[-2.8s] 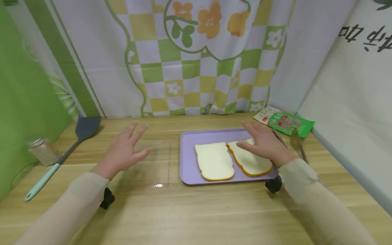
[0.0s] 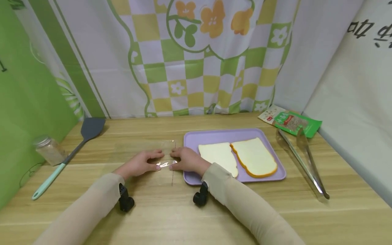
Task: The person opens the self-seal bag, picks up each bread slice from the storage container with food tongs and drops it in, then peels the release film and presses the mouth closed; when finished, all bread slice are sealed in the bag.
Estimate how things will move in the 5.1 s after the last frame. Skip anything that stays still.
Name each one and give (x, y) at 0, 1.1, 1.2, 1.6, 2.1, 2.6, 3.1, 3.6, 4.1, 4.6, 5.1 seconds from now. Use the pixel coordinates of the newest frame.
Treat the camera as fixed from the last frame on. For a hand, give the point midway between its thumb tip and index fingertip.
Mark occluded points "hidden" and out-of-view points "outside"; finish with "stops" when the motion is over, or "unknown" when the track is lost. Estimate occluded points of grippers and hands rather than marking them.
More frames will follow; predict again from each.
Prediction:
left hand: (166, 160) (157, 156) (156, 154) (152, 148) (154, 153) stops
right hand: (173, 160) (174, 159) (174, 159) (173, 160) (174, 155) (206, 142) (251, 137) (294, 140) (312, 152) (307, 155) (307, 154)

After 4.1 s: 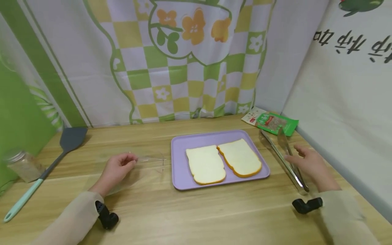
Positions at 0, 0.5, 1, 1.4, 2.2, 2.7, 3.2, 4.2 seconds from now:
metal food tongs: (285, 159) (284, 159) (283, 157) (274, 154) (245, 170) (243, 173) (239, 177) (235, 176)
right hand: (290, 149) (287, 152) (287, 151) (276, 150) (248, 165) (245, 169) (239, 174) (235, 173)

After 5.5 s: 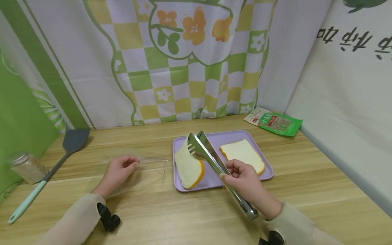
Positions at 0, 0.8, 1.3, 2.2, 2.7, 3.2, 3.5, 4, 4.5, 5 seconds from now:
metal food tongs: (220, 172) (211, 175) (232, 157) (233, 150) (231, 160) (232, 160) (232, 157) (219, 166) (211, 172) (207, 173)
white bread slice: (189, 163) (186, 162) (207, 146) (206, 145) (202, 147) (203, 146) (203, 145) (184, 151) (174, 165) (169, 170)
right hand: (223, 172) (214, 176) (233, 158) (239, 153) (235, 162) (235, 163) (236, 162) (221, 163) (212, 169) (208, 170)

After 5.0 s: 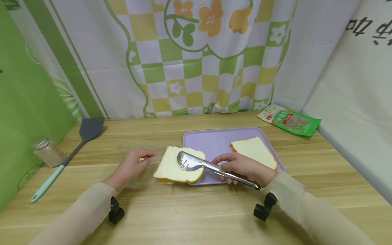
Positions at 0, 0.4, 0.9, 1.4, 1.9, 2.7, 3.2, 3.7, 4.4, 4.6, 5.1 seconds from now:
metal food tongs: (217, 169) (213, 169) (209, 168) (204, 169) (200, 168) (198, 166) (194, 168) (193, 168) (189, 167) (190, 166) (186, 165)
white bread slice: (179, 165) (176, 165) (171, 164) (167, 166) (164, 165) (163, 162) (160, 166) (159, 166) (156, 165) (157, 164) (154, 163)
right hand: (218, 167) (215, 166) (210, 165) (206, 166) (201, 164) (200, 163) (197, 166) (196, 165) (193, 165) (193, 164) (190, 162)

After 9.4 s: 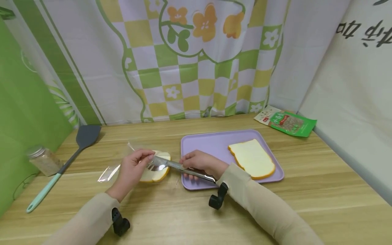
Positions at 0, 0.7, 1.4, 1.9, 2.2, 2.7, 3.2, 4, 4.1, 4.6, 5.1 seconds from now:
white bread slice: (148, 167) (153, 162) (150, 164) (151, 165) (149, 165) (141, 164) (139, 167) (141, 167) (141, 167) (141, 169) (144, 169)
left hand: (157, 154) (157, 156) (156, 147) (156, 150) (160, 154) (166, 156) (162, 153) stops

